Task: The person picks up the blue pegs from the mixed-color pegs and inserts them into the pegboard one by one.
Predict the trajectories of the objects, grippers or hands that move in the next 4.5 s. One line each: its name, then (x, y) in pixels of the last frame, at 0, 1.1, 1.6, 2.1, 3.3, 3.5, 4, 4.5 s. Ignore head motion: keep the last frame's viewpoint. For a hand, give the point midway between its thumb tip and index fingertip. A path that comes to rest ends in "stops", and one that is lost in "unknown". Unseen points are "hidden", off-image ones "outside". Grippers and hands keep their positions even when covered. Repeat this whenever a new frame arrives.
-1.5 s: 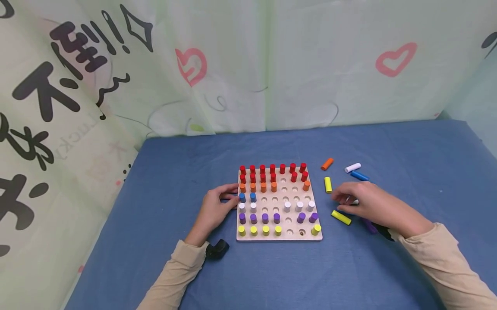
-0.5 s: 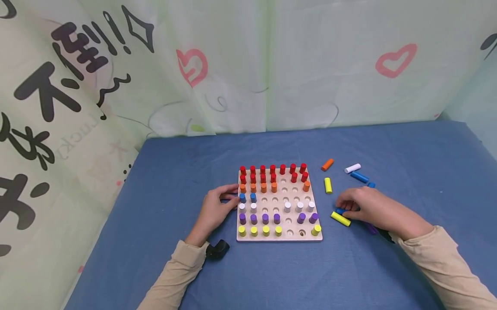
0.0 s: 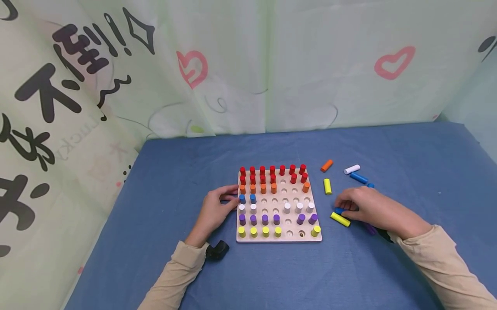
blue peg: (339, 210) (331, 197) (323, 192) (316, 188) (294, 185) (291, 185) (283, 187) (278, 187)
right hand: (341, 211) (333, 199) (327, 195) (320, 192) (300, 189) (296, 189) (289, 189) (285, 190)

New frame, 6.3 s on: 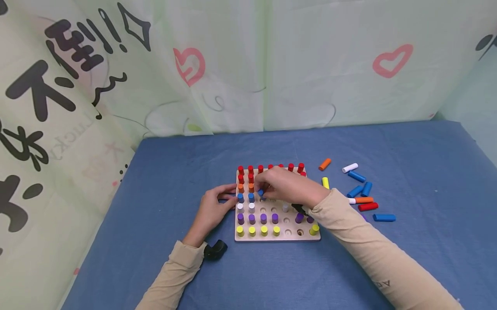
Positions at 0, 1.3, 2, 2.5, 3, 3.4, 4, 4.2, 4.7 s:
right hand: (266, 196) (266, 197) (274, 195) (283, 192) (295, 190) (303, 191) (320, 191) (324, 191) (336, 191)

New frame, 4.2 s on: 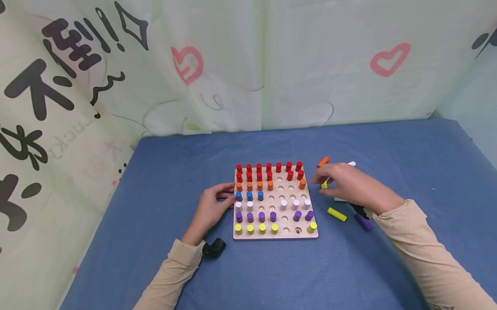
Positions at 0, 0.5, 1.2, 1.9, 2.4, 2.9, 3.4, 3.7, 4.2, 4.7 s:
blue peg: (354, 188) (354, 188) (354, 188) (354, 188) (351, 189) (348, 188) (340, 183) (335, 183) (327, 181) (317, 179)
right hand: (322, 190) (334, 189) (346, 191) (351, 192) (350, 191) (349, 190) (340, 185) (336, 186) (330, 184) (321, 183)

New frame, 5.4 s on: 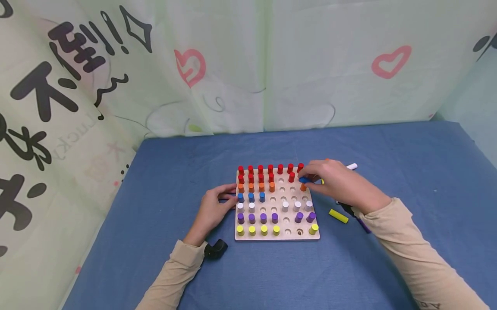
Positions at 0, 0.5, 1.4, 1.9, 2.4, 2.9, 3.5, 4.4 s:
blue peg: (304, 180) (294, 181) (280, 184) (275, 187) (271, 192) stops
right hand: (309, 184) (298, 185) (284, 187) (280, 192) (275, 195) (274, 199) (276, 198) (278, 196)

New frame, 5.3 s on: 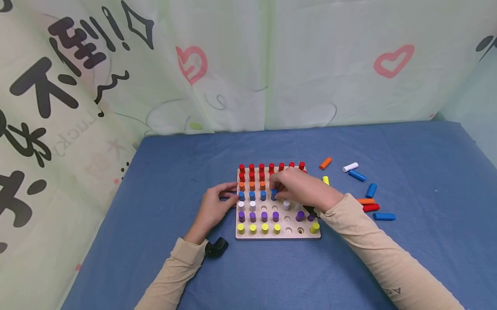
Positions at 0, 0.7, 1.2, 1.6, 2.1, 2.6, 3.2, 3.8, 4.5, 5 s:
right hand: (280, 196) (283, 194) (295, 190) (305, 189) (318, 186) (331, 182) (341, 181) (348, 178) (351, 178) (352, 177)

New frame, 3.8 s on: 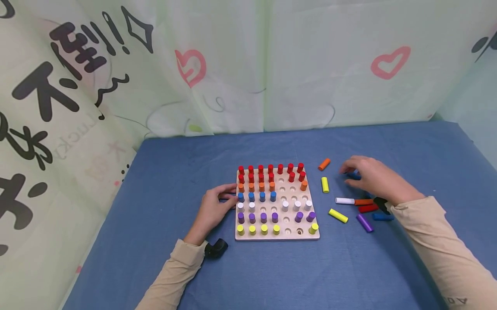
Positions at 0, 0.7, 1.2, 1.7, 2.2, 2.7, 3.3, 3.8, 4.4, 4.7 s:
blue peg: (354, 176) (354, 176) (353, 174) (350, 177) (348, 177) (342, 175) (335, 173) (325, 175) (315, 178) (311, 178)
right hand: (347, 179) (350, 178) (351, 177) (353, 178) (352, 178) (345, 177) (338, 176) (328, 177) (317, 180) (315, 182)

